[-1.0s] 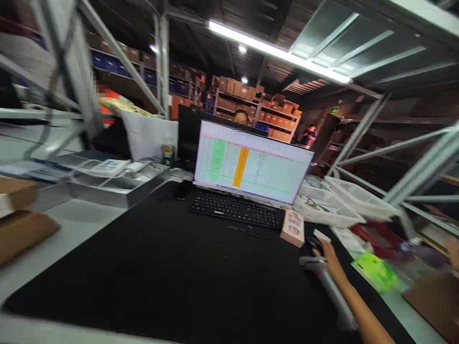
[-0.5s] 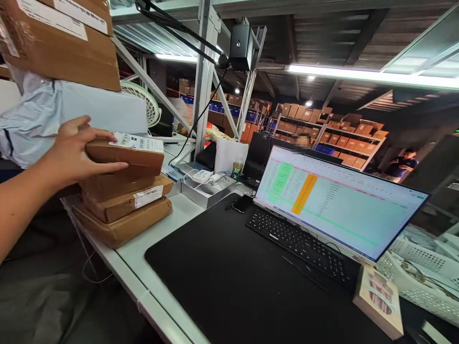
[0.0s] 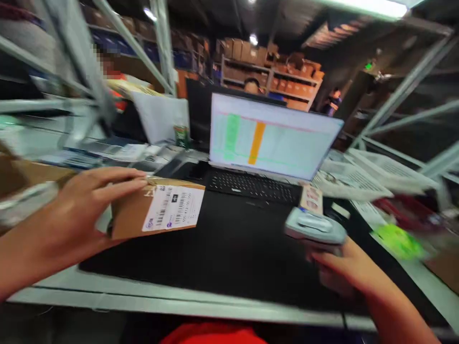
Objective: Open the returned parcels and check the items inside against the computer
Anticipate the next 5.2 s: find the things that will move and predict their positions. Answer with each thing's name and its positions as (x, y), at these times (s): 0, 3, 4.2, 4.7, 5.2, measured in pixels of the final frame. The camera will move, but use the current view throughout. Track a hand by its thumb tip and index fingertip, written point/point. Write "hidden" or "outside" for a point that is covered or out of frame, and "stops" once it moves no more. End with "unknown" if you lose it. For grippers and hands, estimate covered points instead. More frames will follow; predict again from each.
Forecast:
small brown cardboard parcel: (156, 207) hidden hidden (203, 220) (202, 221)
grey barcode scanner: (320, 241) (381, 257) stops
thin black utility knife: (264, 205) (264, 205) (264, 205) (251, 201) (206, 205)
right hand: (307, 252)/(304, 242) (331, 222)/(332, 212) (275, 213)/(273, 205) (258, 202)/(252, 202) (209, 200)/(218, 204)

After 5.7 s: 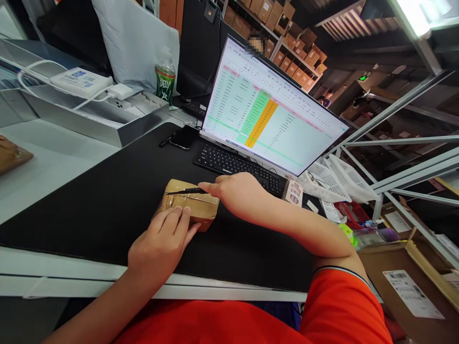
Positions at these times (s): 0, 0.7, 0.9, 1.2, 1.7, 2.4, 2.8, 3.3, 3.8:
small brown cardboard parcel: (189, 204) (193, 204) (193, 203) (194, 204) (194, 207) (189, 211) (189, 211) (187, 224) (187, 219)
thin black utility knife: (195, 191) (254, 210) (256, 196) (256, 199) (257, 204) stops
left hand: (194, 222)/(189, 209) (199, 221)/(188, 217) (206, 219)/(193, 203) (205, 215)/(191, 202) (200, 220)/(193, 209) (192, 229)/(190, 233) (197, 240)/(197, 217) (190, 251)/(198, 238) (195, 242)/(192, 254)
right hand: (214, 193)/(199, 185) (271, 207)/(257, 205) (269, 204)/(260, 197) (241, 198)/(232, 191) (205, 195)/(192, 191) (196, 206)/(195, 191) (193, 194)/(195, 197) (184, 198)/(182, 202) (186, 207)/(190, 208)

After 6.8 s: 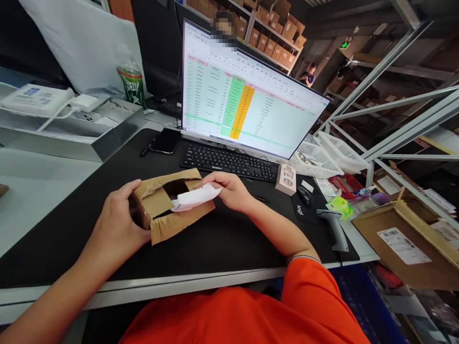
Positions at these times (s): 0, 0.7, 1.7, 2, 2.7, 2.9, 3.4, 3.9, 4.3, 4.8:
white pouch with black logo: (196, 197) (211, 183) (196, 187) (204, 188) (195, 199) (197, 204) (203, 192) (200, 202) (200, 211) (205, 214)
right hand: (204, 185)/(200, 190) (220, 181)/(215, 178) (216, 187)/(211, 186) (226, 187)/(219, 196) (219, 184)/(213, 182) (204, 198)/(205, 196) (215, 197)/(209, 196) (203, 200)/(198, 195) (197, 205)/(196, 202) (199, 198)/(203, 202)

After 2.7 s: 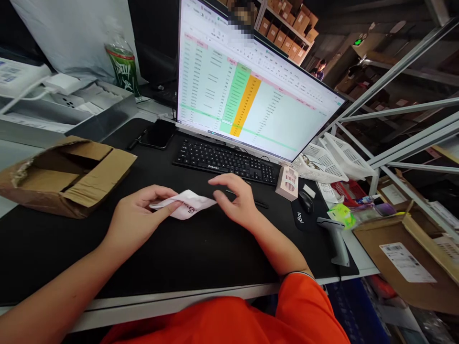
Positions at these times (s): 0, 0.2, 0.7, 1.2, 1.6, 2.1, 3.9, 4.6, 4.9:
white pouch with black logo: (184, 204) (186, 211) (194, 198) (190, 209) (190, 219) (195, 222) (195, 223) (193, 211) (189, 204)
left hand: (182, 200)/(174, 197) (184, 207)/(182, 204) (178, 190)/(186, 206) (189, 207)/(187, 204) (190, 209)/(190, 218) (194, 215)/(181, 232) (192, 216)/(199, 216) (184, 201)/(184, 203) (183, 195)/(184, 190)
right hand: (212, 191)/(206, 188) (194, 206)/(196, 203) (207, 206)/(200, 204) (193, 208)/(188, 201) (187, 211)/(186, 208) (189, 205)/(194, 209) (198, 200)/(200, 206) (196, 201)/(200, 194) (201, 206)/(200, 191)

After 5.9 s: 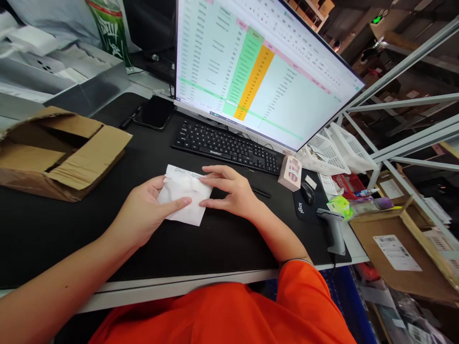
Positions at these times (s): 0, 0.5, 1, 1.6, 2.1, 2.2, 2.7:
white pouch with black logo: (185, 195) (190, 194) (193, 189) (190, 176) (188, 181) (187, 183) (185, 194)
left hand: (195, 202)/(185, 180) (198, 207)/(189, 182) (197, 200)/(186, 176) (191, 201)/(186, 177) (187, 186)/(182, 176) (185, 184)/(180, 174) (193, 194)/(184, 182)
right hand: (200, 199)/(196, 185) (200, 194)/(199, 182) (210, 176)/(209, 175) (213, 185)/(199, 178) (204, 182)/(205, 189) (202, 191)/(199, 187) (199, 207)/(195, 189)

